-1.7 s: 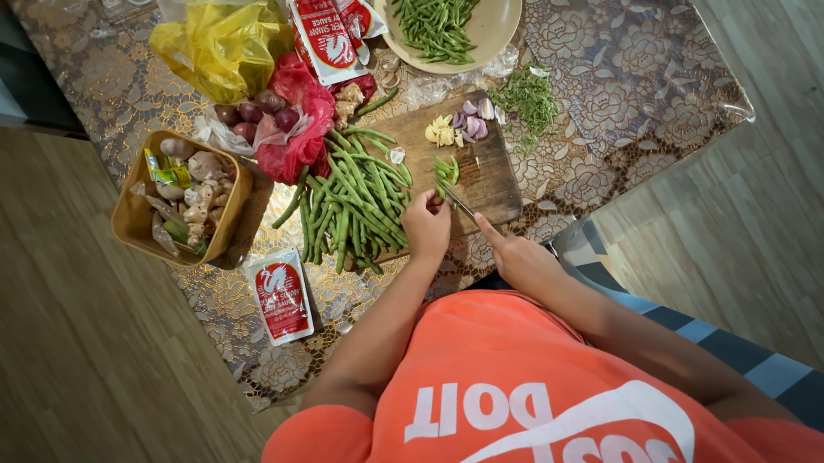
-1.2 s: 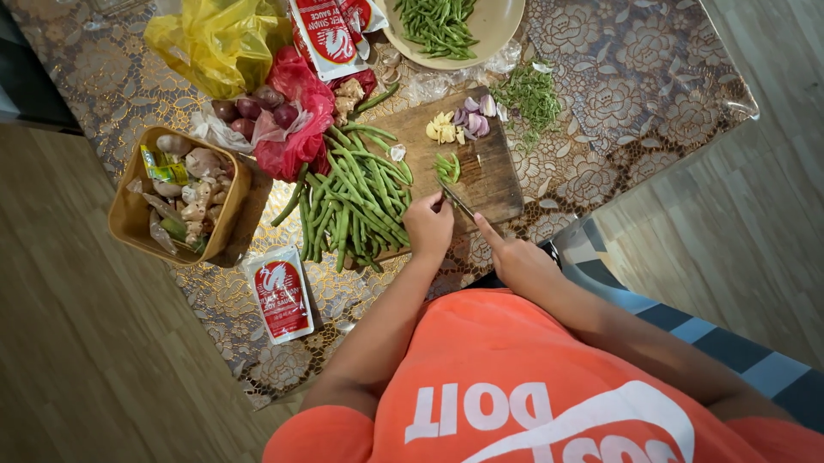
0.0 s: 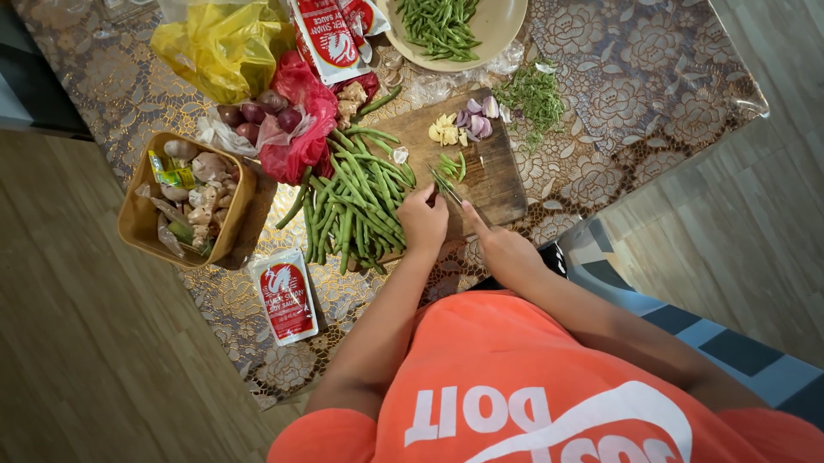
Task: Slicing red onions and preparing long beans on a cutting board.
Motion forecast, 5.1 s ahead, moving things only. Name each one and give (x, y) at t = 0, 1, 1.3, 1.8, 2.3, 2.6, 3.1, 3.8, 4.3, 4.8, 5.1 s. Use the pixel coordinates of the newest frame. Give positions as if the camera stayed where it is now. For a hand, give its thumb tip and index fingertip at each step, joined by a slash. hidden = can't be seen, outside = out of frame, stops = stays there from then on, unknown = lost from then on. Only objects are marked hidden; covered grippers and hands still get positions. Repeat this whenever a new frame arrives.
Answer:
kitchen knife: (455, 195) (450, 194) (442, 184) (468, 200) (513, 163) (514, 160) (528, 166) (500, 174) (467, 174) (445, 168) (445, 171)
green bean: (447, 174) (446, 172) (448, 171) (447, 175) (461, 157) (467, 168) (466, 120) hidden hidden hidden hidden
left hand: (440, 194)/(432, 181) (438, 193)/(432, 180) (439, 191)/(433, 181) (439, 190)/(435, 188) (471, 169)/(450, 157) (460, 179)/(457, 163) (471, 131)/(466, 125) (427, 154)/(416, 158) (431, 211)/(425, 197) (442, 191)/(435, 173) (439, 193)/(439, 184)
right hand: (484, 242)/(471, 199) (479, 244)/(468, 202) (469, 237)/(460, 195) (491, 244)/(483, 204) (523, 220)/(528, 180) (525, 222)/(530, 180) (533, 215)/(541, 175) (515, 218)/(517, 180) (486, 219)/(484, 179) (468, 219)/(462, 177) (468, 222)/(461, 180)

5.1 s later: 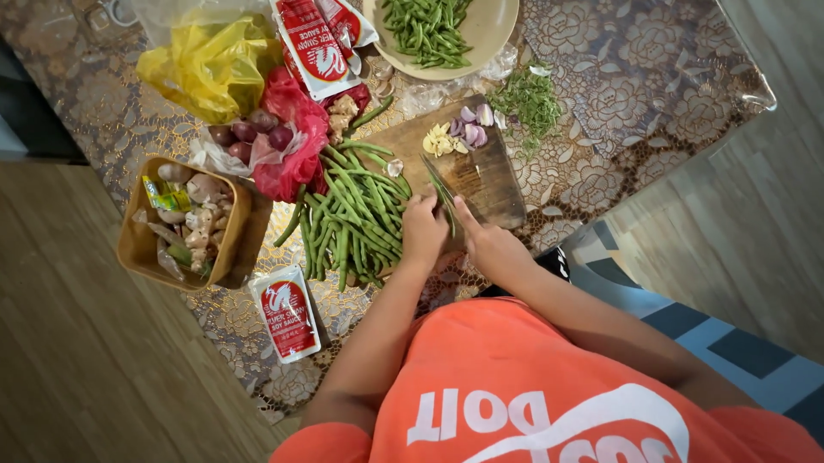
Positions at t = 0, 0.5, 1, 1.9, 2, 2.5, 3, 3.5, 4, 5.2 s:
kitchen knife: (445, 186) (449, 192) (431, 177) (441, 189) (433, 180) (446, 196) (437, 195) (447, 204) (450, 195) (433, 196)
right hand: (471, 235)/(462, 195) (478, 241)/(467, 200) (464, 228)/(452, 187) (468, 239)/(458, 195) (464, 233)/(453, 192) (478, 247)/(465, 205) (472, 242)/(455, 202) (482, 251)/(466, 210) (480, 244)/(467, 206) (472, 246)/(454, 205)

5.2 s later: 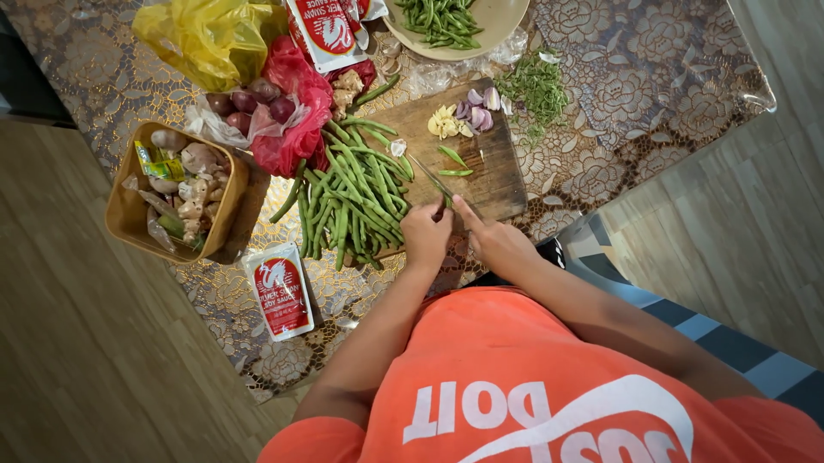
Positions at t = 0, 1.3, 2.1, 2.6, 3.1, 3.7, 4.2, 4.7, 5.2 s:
kitchen knife: (439, 184) (449, 187) (443, 177) (445, 177) (454, 191) (451, 188) (449, 189) (496, 158) (508, 163)
green bean: (445, 195) (444, 186) (446, 186) (452, 177) (457, 176) (457, 174) (456, 173) (450, 168) (446, 186)
left hand: (449, 209)/(442, 193) (443, 197)/(437, 188) (446, 198)/(442, 190) (448, 198)/(444, 192) (443, 194)/(435, 178) (444, 195)/(441, 182) (442, 193)/(437, 182) (467, 176)/(440, 161) (454, 190)/(451, 187)
right hand: (475, 237)/(460, 194) (480, 239)/(469, 196) (481, 229)/(465, 190) (473, 228)/(466, 191) (487, 242)/(472, 199) (482, 241)/(471, 197) (478, 246)/(470, 200) (509, 214)/(507, 173) (519, 221)/(523, 176)

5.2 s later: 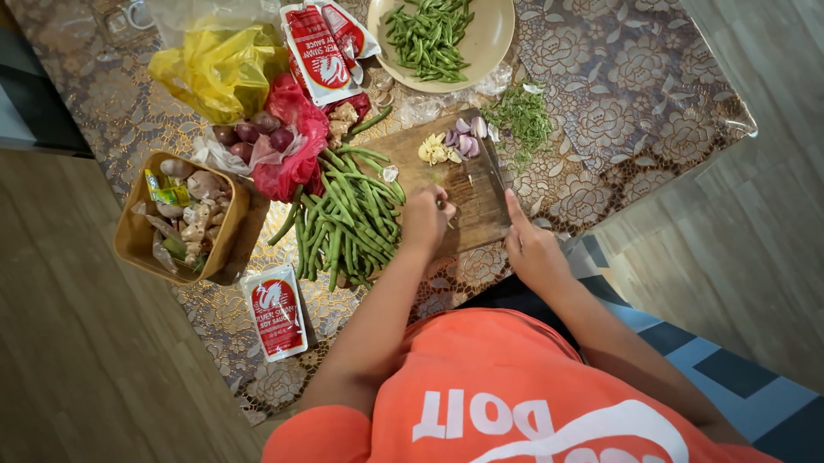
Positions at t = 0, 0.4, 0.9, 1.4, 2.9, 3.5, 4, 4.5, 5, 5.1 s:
kitchen knife: (498, 177) (506, 175) (460, 183) (448, 182) (487, 126) (430, 185) (424, 185) (441, 190) (420, 177) (423, 180)
green bean: hidden hidden hidden (400, 162) (443, 192) (438, 212) (427, 199) (441, 213) (426, 187) (428, 187)
white garlic piece: (389, 172) (389, 172) (389, 172) (399, 149) (518, 132) stops
left hand: (449, 205)/(446, 202) (439, 30)/(431, 51) (368, 152)/(368, 153) (378, 155)/(387, 155) (448, 193)/(436, 179) (431, 207)/(422, 179) stops
right hand: (511, 233)/(512, 189) (514, 224)/(518, 178) (484, 232)/(479, 189) (473, 231)/(466, 187) (489, 176)/(494, 177) (454, 226)/(447, 188) (457, 231)/(440, 188) (467, 233)/(458, 195) (457, 231)/(438, 188) (458, 232)/(441, 191)

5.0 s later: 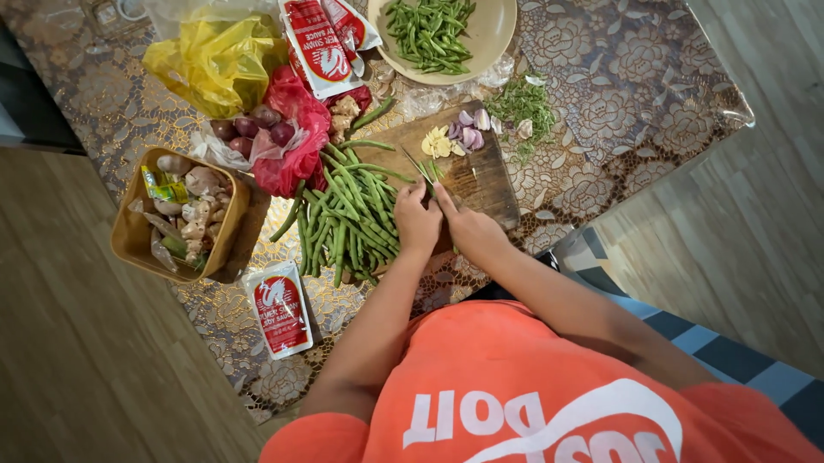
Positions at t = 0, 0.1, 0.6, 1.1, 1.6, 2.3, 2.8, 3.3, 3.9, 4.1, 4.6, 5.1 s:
kitchen knife: (425, 174) (428, 177) (441, 194) (424, 176) (441, 190) (425, 179) (443, 198) (439, 197) (441, 194) (445, 195) (439, 191) (451, 200)
green bean: (431, 184) (433, 183) (447, 212) (433, 184) (446, 206) (432, 177) (438, 186) (438, 184) (439, 180) stops
left hand: (434, 199)/(422, 177) (433, 199)/(422, 178) (432, 198)/(425, 183) (441, 210)/(432, 192) (436, 201)/(429, 186) (446, 216)/(437, 205) (439, 212)/(433, 197) (438, 212)/(434, 199) (438, 214)/(432, 194) (439, 215)/(434, 197) (439, 217)/(436, 200) (438, 210)/(430, 191)
right hand: (463, 228)/(444, 184) (463, 230)/(447, 188) (472, 239)/(460, 202) (467, 232)/(447, 190) (473, 237)/(463, 201) (463, 232)/(445, 190) (476, 246)/(464, 206) (478, 243)/(458, 204) (475, 241)/(464, 202) (477, 242)/(463, 202) (468, 240)/(454, 196) (474, 245)/(469, 205)

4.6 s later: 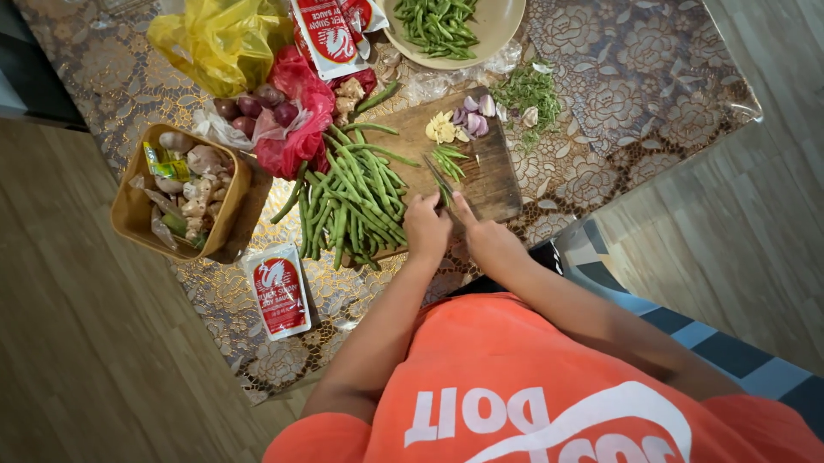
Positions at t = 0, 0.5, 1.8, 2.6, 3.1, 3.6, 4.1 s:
kitchen knife: (444, 184) (456, 193) (445, 192) (447, 198) (445, 202) (475, 163) (460, 193)
green bean: (388, 153) (388, 153) (388, 153) (388, 153) (388, 153) (396, 155) (405, 158)
left hand: (443, 210)/(440, 193) (442, 203)/(435, 183) (439, 200)/(435, 192) (437, 201)/(429, 194) (436, 200)/(423, 194) (405, 161)/(416, 150) (392, 157)/(392, 155)
right hand: (472, 235)/(460, 189) (478, 240)/(474, 199) (473, 245)/(463, 202) (481, 248)/(467, 208) (483, 251)/(470, 209) (498, 212)/(493, 171) (488, 228)/(478, 192)

